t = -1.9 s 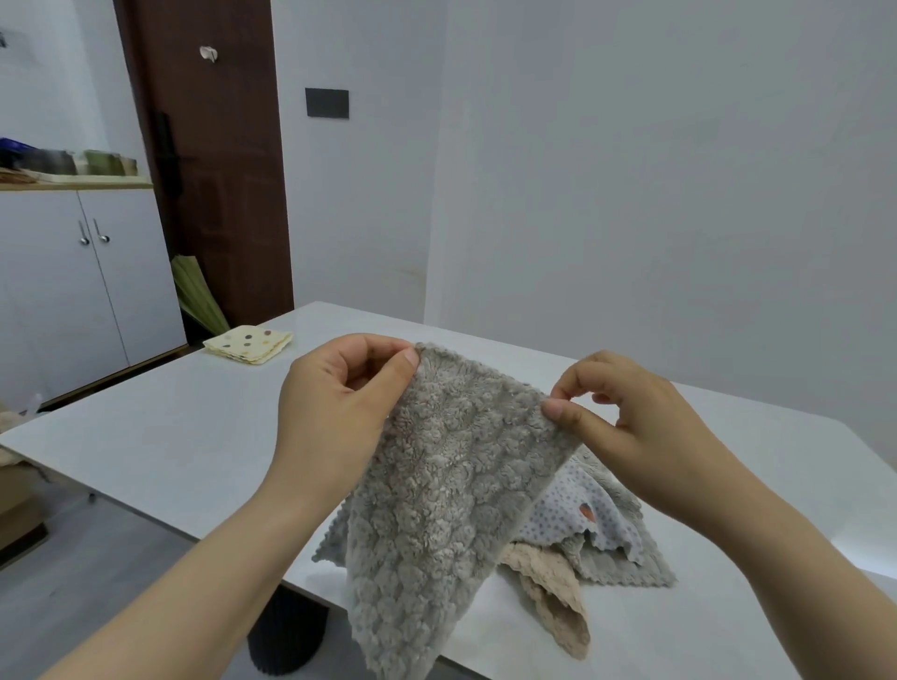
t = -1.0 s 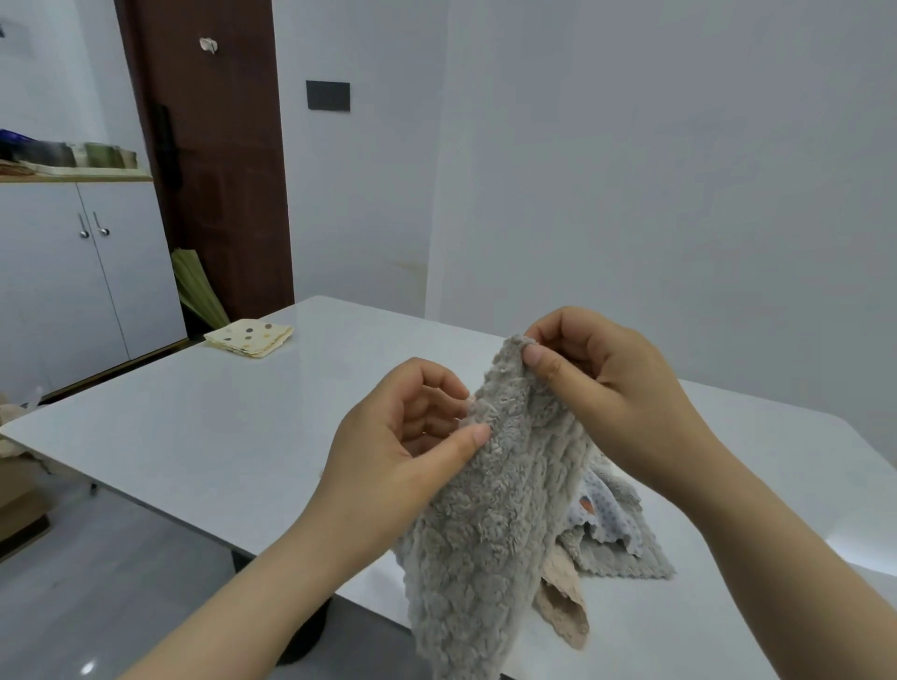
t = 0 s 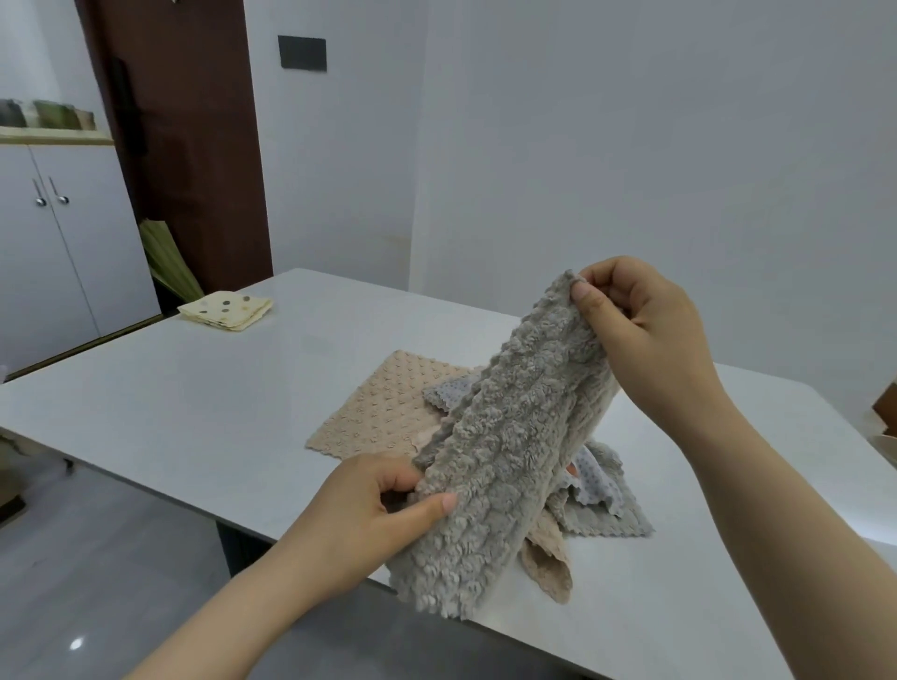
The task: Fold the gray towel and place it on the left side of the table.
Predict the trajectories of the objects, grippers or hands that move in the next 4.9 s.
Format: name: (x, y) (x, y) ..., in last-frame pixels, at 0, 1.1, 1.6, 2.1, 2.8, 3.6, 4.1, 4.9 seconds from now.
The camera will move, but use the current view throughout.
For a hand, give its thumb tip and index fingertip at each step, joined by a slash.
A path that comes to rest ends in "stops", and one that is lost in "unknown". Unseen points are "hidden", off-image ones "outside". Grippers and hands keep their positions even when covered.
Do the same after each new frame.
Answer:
gray textured towel: (505, 446) (489, 468) (475, 496) (476, 506) (473, 490) (428, 537) (427, 543) (430, 532)
left hand: (463, 495)/(379, 504) (370, 446)/(343, 456) (359, 442)/(355, 473) (353, 454)/(354, 464) (379, 427)/(371, 426) (419, 450)/(412, 445) (423, 452)/(421, 445) (426, 480)/(420, 444)
right hand: (577, 285)/(572, 294) (612, 343)/(608, 350) (602, 390)/(596, 399) (603, 420)/(599, 434) (570, 417)/(567, 434) (464, 439)/(456, 443) (438, 463)/(443, 452) (436, 448)/(446, 456)

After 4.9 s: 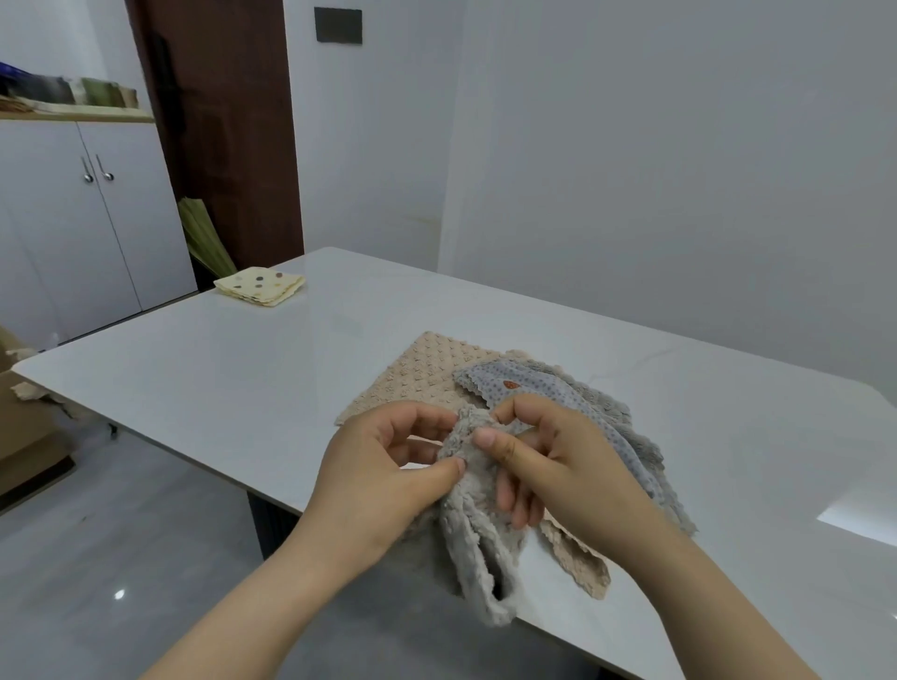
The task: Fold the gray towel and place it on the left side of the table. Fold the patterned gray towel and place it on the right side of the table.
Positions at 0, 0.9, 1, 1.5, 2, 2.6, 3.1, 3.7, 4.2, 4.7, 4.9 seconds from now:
gray textured towel: (472, 519) (448, 480) (443, 478) (388, 456) (301, 409) (284, 388) (280, 388) (252, 378) stops
dotted gray towel with strawberry print: (563, 401) (563, 401) (563, 401) (563, 401) (563, 401) (563, 401) (563, 401) (563, 401) (563, 401) (563, 401) (591, 429)
left hand: (463, 463)/(459, 426) (389, 389)/(401, 390) (381, 387)/(391, 386) (329, 414)/(326, 376) (240, 381)/(249, 354) (242, 362)/(255, 340) (236, 356)/(228, 334) (306, 367)/(315, 353) (444, 417)/(454, 408) (491, 457)/(498, 448) (488, 461)/(496, 452)
right hand: (476, 430)/(486, 440) (488, 454)/(470, 447) (485, 460)/(460, 459) (412, 414)/(410, 414) (297, 409)/(319, 390) (275, 380)/(290, 351) (261, 378)/(294, 361) (379, 389)/(375, 382) (533, 437)/(524, 429) (548, 478)/(543, 458) (548, 470)/(548, 477)

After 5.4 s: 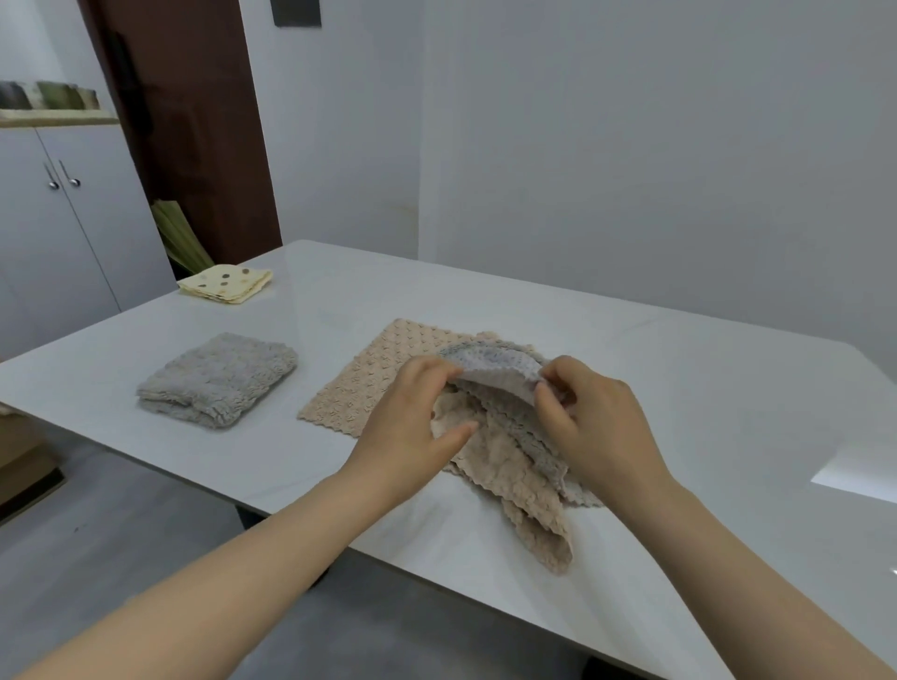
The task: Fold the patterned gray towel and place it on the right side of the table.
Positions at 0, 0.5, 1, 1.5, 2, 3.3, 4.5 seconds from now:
dotted gray towel with strawberry print: (502, 369) (559, 376) (529, 445) (496, 470) (478, 460) (434, 545) (427, 539)
left hand: (476, 417)/(466, 367) (485, 368)/(485, 387) (453, 315)/(444, 330) (373, 387)/(363, 398) (364, 339)/(367, 360) (427, 449)/(428, 451) (404, 444)/(396, 435)
right hand: (545, 382)/(544, 399) (593, 345)/(584, 362) (620, 246)/(653, 320) (594, 339)/(614, 382) (598, 338)/(584, 338) (479, 477)/(459, 455) (453, 454)/(454, 462)

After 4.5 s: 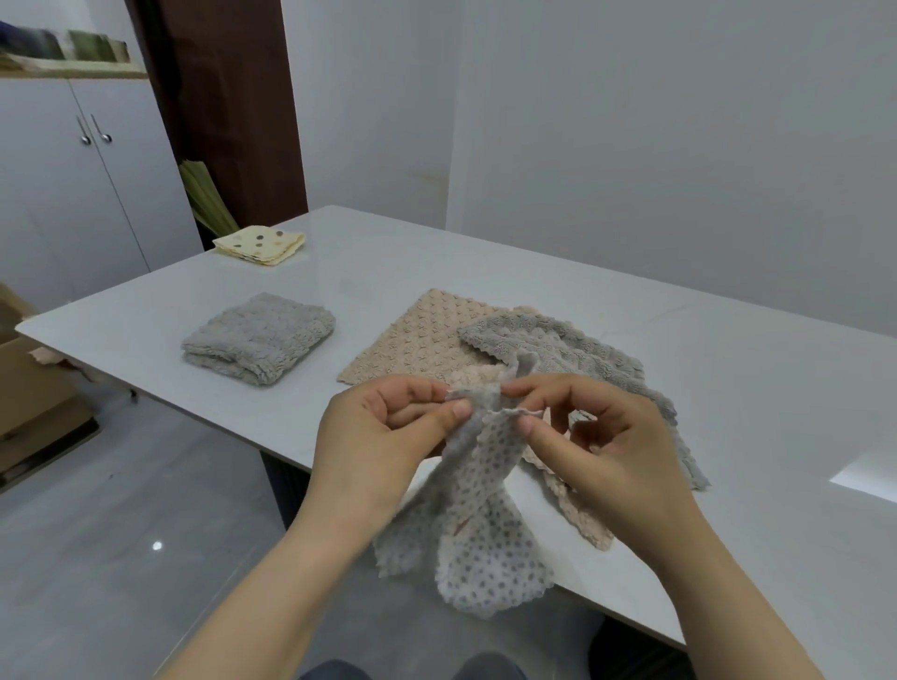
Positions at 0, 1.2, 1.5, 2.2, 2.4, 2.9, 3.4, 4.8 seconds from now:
dotted gray towel with strawberry print: (474, 505) (487, 553) (495, 555) (504, 559) (497, 559) (465, 515) (450, 510) (487, 530)
left hand: (465, 408)/(457, 399) (479, 434)/(497, 424) (485, 430)/(503, 426) (502, 436)/(530, 432) (509, 446)/(520, 434) (442, 412)/(457, 413) (427, 403)/(448, 406) (477, 489)/(477, 473)
right hand: (516, 421)/(521, 428) (516, 426)/(514, 437) (528, 445)/(522, 452) (539, 434)/(531, 444) (529, 441)/(523, 449) (559, 453)/(562, 463) (541, 450)/(534, 420) (510, 441)/(508, 450)

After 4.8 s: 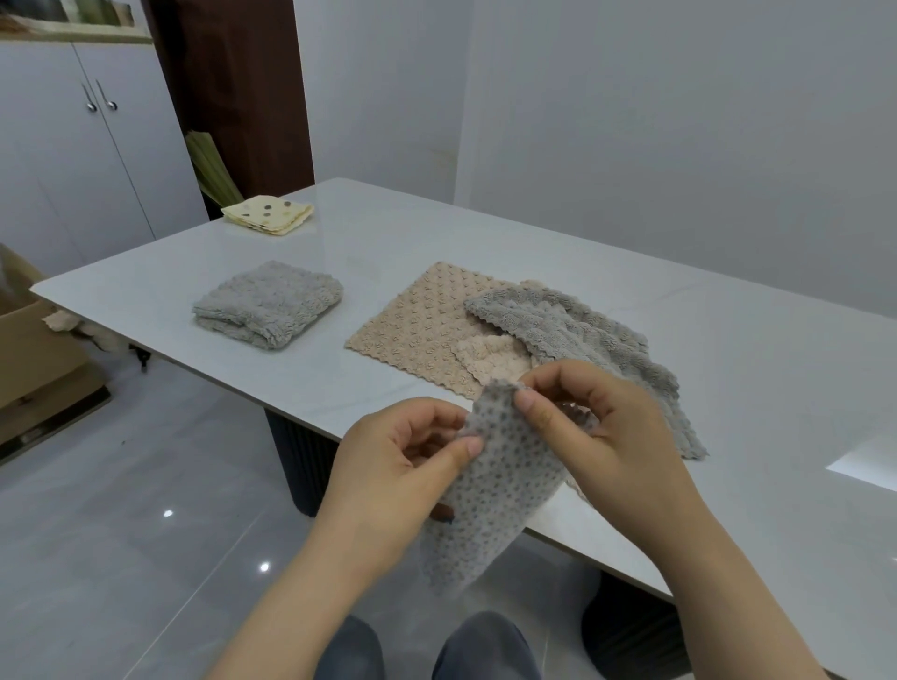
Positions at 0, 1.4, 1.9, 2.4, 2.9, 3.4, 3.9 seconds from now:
dotted gray towel with strawberry print: (491, 480) (529, 459) (524, 458) (519, 460) (512, 465) (493, 480) (492, 476)
left hand: (481, 443)/(483, 426) (461, 514)/(409, 543) (427, 506)/(383, 562) (388, 488)/(370, 539) (386, 485)/(392, 490) (346, 437)/(365, 458) (400, 399)/(381, 458)
right hand: (515, 396)/(513, 404) (588, 330)/(580, 341) (601, 334)/(592, 342) (612, 342)/(601, 356) (609, 356)/(598, 371) (610, 372)/(609, 395) (583, 390)/(588, 425)

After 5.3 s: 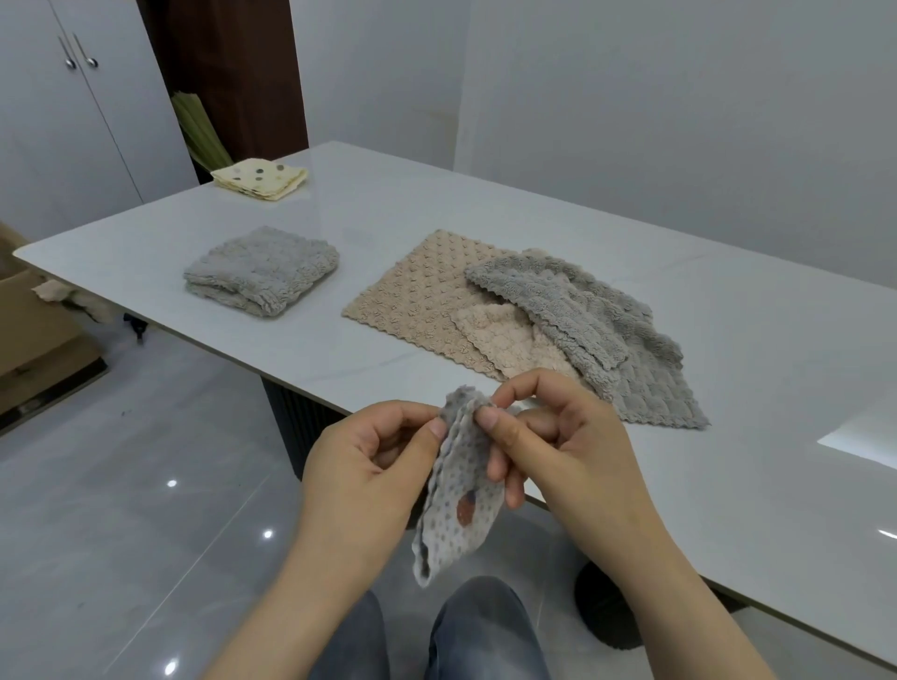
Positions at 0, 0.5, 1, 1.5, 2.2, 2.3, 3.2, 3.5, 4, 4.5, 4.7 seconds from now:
dotted gray towel with strawberry print: (460, 484) (461, 487) (458, 456) (481, 459) (559, 438) (592, 434) outside outside outside outside outside
left hand: (442, 421)/(459, 424) (460, 437)/(464, 434) (432, 406)/(436, 412) (439, 390)/(439, 389) (494, 376)/(500, 385) (531, 376)/(535, 380) (896, 434)/(878, 390) outside outside/(887, 384) outside outside
right hand: (486, 409)/(493, 417) (478, 408)/(488, 419) (520, 433)/(533, 448) (552, 407)/(559, 407) (606, 414)/(588, 439) (643, 411)/(622, 431) outside outside outside outside outside

